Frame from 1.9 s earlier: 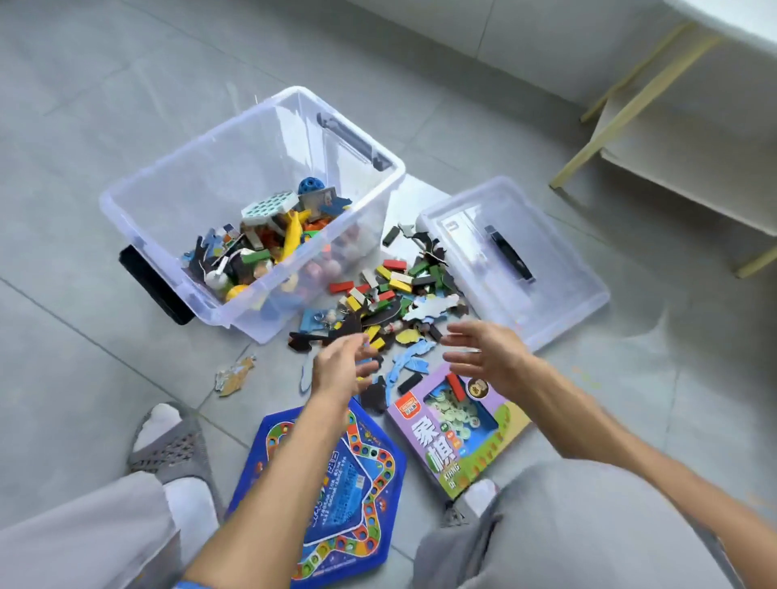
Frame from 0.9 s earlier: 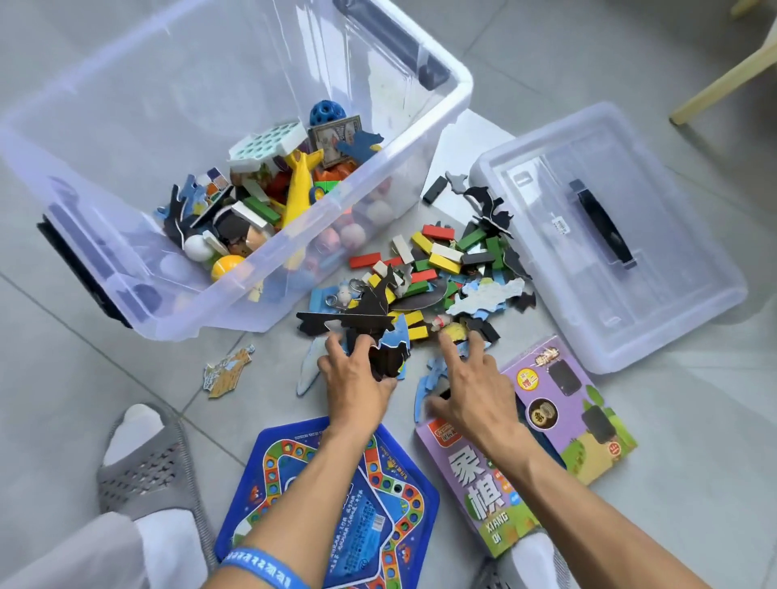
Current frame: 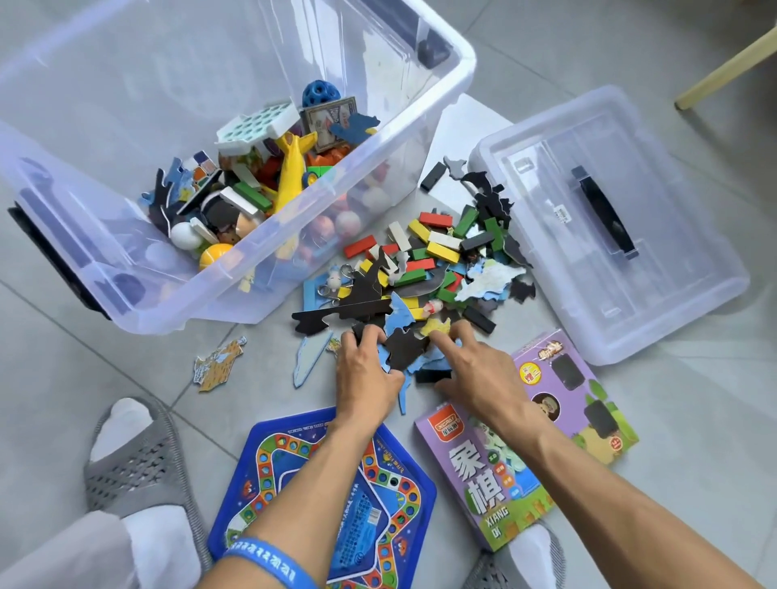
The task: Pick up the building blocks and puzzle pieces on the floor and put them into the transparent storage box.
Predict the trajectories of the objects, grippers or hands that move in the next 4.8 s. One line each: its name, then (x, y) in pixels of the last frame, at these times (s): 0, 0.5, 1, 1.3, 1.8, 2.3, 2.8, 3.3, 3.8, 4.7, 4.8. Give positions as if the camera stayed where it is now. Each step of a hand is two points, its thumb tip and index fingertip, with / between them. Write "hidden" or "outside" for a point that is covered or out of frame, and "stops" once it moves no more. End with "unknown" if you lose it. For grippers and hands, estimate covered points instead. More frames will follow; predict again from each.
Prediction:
long light blue puzzle piece: (427, 362) (427, 350) (426, 336) (454, 336) (456, 354) (372, 205) (259, 200) stops
small bunch of black and blue puzzle pieces: (401, 347) (397, 347) (390, 343) (379, 343) (389, 340) (250, 249) hidden hidden hidden hidden hidden
tan puzzle piece: (218, 366) (218, 366) (218, 366) (218, 366) (218, 366) (224, 359) (230, 352) (241, 362) (367, 320) hidden hidden
bunch of blue and black puzzle pieces: hidden hidden hidden hidden hidden hidden (261, 338) (365, 322) (371, 337) (349, 335) (350, 335)
yellow building blocks: hidden hidden hidden (406, 311) (406, 311) (406, 311) (406, 311) (406, 311) (406, 311) (388, 305) (385, 306)
left hand: (393, 373)/(384, 341) (389, 374)/(383, 332) (392, 364)/(374, 336) (394, 381)/(382, 343) (403, 362)/(384, 354) (246, 159)/(227, 176) (160, 375)/(163, 371) (245, 367)/(231, 369) (362, 319)/(371, 321) (342, 337)/(323, 314) (352, 341)/(325, 297)
right hand: (449, 382)/(441, 342) (434, 377)/(435, 346) (432, 352)/(436, 342) (445, 353)/(437, 354) (440, 355)/(430, 353) (293, 115)/(289, 149) (317, 307)/(301, 337) (369, 345)/(380, 308) (377, 343)/(358, 333) (402, 328)/(399, 299) (406, 342)/(394, 308)

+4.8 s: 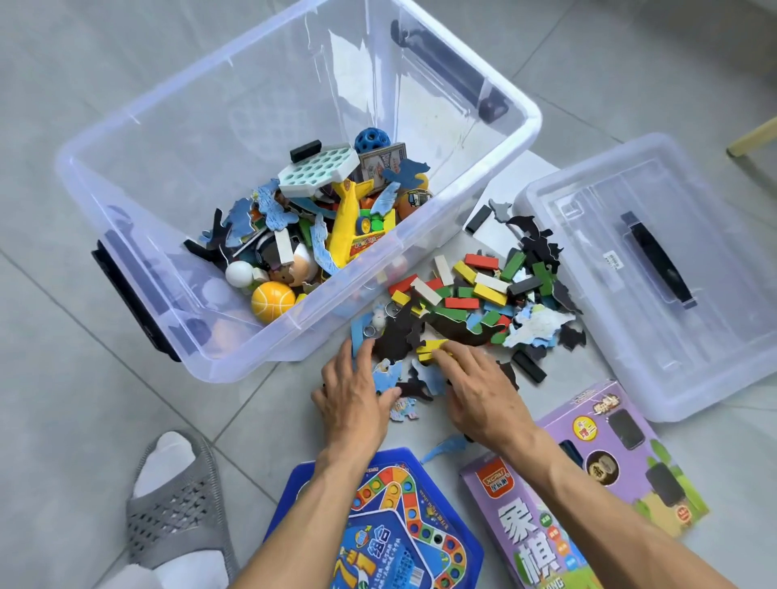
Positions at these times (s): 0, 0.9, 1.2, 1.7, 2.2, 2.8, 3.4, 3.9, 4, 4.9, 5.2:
bunch of blue and black puzzle pieces: (395, 378) (395, 358) (398, 349) (228, 216) hidden hidden hidden hidden hidden hidden hidden
yellow building blocks: (431, 350) (424, 362) (453, 366) (277, 133) hidden hidden hidden hidden hidden hidden hidden
handful of puzzle pieces with a yellow block: hidden hidden hidden (463, 414) (463, 414) (463, 414) (463, 414) (460, 413) (457, 402) (438, 338) (275, 169)
left hand: (396, 384)/(370, 338) (418, 380)/(391, 355) (430, 372)/(409, 361) (165, 17)/(83, 40) (288, 586)/(343, 554) (441, 516)/(436, 498) (422, 429)/(383, 380) (451, 436)/(416, 373) (450, 426)/(423, 383) (438, 317)/(449, 305) (137, 103)/(135, 98)
right hand: (451, 387)/(439, 351) (417, 362)/(417, 349) (441, 359)/(434, 343) outside/(379, 83) unknown

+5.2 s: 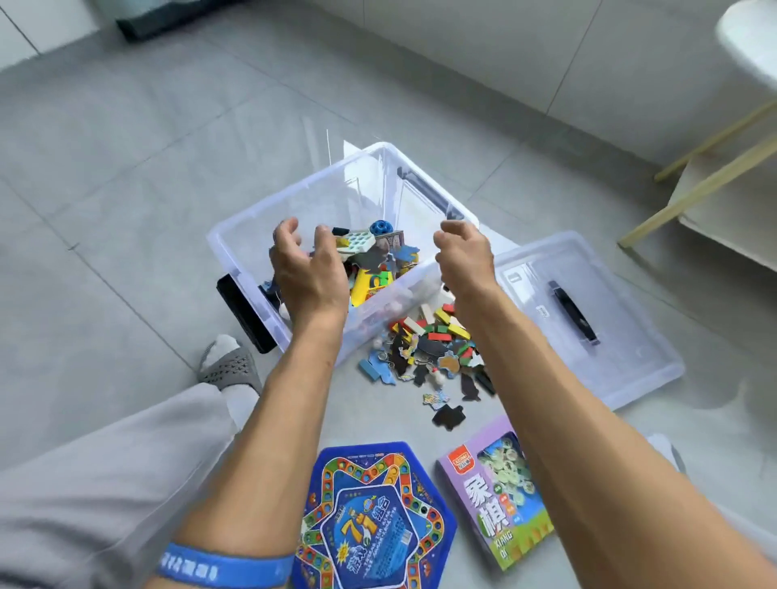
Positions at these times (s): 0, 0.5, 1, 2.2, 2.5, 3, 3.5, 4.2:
handful of yellow, blue and black pieces: (381, 367) (381, 367) (395, 354) (409, 368) (403, 371) (411, 354) (417, 340) hidden
handful of red, green and yellow blocks: hidden (449, 330) (447, 353) (442, 355) (462, 360) (441, 403) (459, 392) (446, 417)
left hand: (321, 228)/(307, 222) (385, 368)/(373, 356) (396, 357)/(397, 348) (406, 350)/(415, 346) (410, 357)/(413, 350) (418, 336)/(421, 325) (419, 328)/(426, 323) (395, 349)/(412, 331)
right hand: (438, 234)/(433, 227) (457, 353)/(454, 334) (454, 362)/(455, 352) (437, 353)/(444, 354) (458, 348)/(455, 337) (440, 393)/(446, 388) (461, 377)/(452, 366) (463, 417)/(451, 402)

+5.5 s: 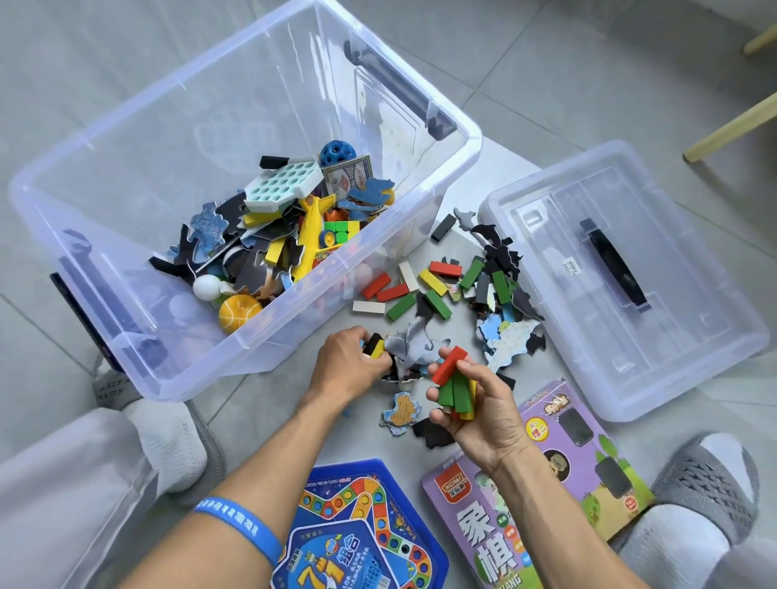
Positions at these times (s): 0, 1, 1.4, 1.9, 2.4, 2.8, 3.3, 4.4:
handful of yellow, blue and black pieces: (378, 347) (312, 257) (284, 219) (284, 219) (284, 219) (284, 219) hidden hidden
handful of red, green and yellow blocks: (455, 384) (321, 250) (321, 250) (321, 250) (321, 250) (321, 250) hidden hidden
handful of blue blocks and small pieces: hidden (391, 393) (391, 393) (389, 371) (407, 374) (416, 374) (188, 193) hidden
blue and patterned puzzle pieces: hidden hidden hidden hidden hidden hidden (338, 497) (390, 389)
black puzzle pieces: hidden hidden hidden hidden hidden hidden (413, 539) (430, 446)
left hand: (385, 353)/(374, 353) (24, 241)/(177, 243) (323, 394)/(331, 391) (383, 393)/(363, 345) (400, 355)/(406, 359) (390, 342)/(411, 346) (114, 196)/(128, 176) (393, 406)/(397, 378)
right hand: (451, 362)/(432, 353) (376, 226)/(344, 237) (464, 422)/(456, 411) (398, 400)/(429, 343) (388, 389)/(392, 360) (382, 392)/(382, 355) (315, 198)/(313, 105) (438, 461)/(450, 439)

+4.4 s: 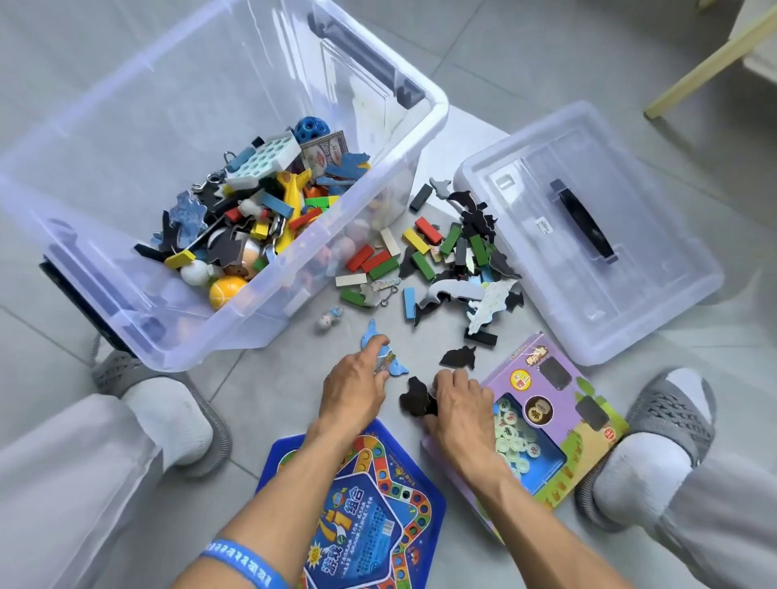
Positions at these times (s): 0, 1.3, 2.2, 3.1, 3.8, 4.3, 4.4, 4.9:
blue and patterned puzzle pieces: (380, 350) (336, 307) (190, 222) stops
black puzzle pieces: (420, 397) (409, 341) (259, 215) stops
handful of green, white and red blocks: (353, 284) hidden hidden (374, 331) (368, 327) (364, 323) (358, 337) (349, 351)
handful of red and green blocks: (380, 264) (380, 264) (373, 257) (442, 315) (447, 342) (450, 359) (444, 374) (422, 350)
left hand: (384, 366)/(387, 342) (367, 315)/(359, 318) (355, 307)/(365, 270) (372, 314)/(378, 301) (376, 276)/(365, 258) (371, 293)/(379, 294) (369, 311)/(383, 307) (353, 307)/(362, 304)
right hand: (429, 414)/(440, 393) (398, 340)/(404, 327) (398, 289)/(372, 258) (450, 307)/(420, 289) (451, 372)/(452, 373) (431, 358)/(428, 356) (441, 353)/(437, 355) (421, 347)/(422, 352)

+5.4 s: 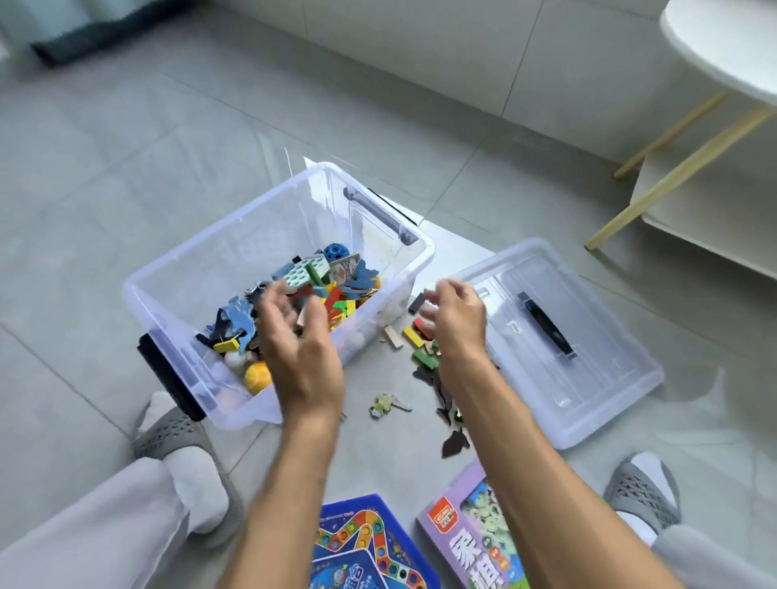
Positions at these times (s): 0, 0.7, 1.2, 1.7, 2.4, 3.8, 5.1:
handful of green blocks and dark puzzle pieces: (445, 356) (432, 361) (465, 390) (448, 390) (471, 393) (339, 281) hidden
handful of yellow, red and green blocks: (419, 338) (419, 338) (419, 338) (419, 338) (420, 339) (323, 303) (323, 303)
bunch of dark sea animal puzzle pieces: hidden (441, 427) (441, 427) (441, 427) (441, 427) (441, 427) (422, 385)
left hand: (328, 304)/(311, 288) (422, 368)/(418, 360) (405, 384)/(400, 372) (419, 412)/(411, 409) (429, 345)/(404, 334) (317, 324)/(328, 315) (413, 382)/(420, 378)
right hand: (439, 303)/(432, 302) (433, 364)/(432, 349) (453, 373)/(461, 366) (437, 371)/(447, 373) (458, 377)/(455, 364) (449, 338)/(433, 338) (428, 384)/(429, 362)

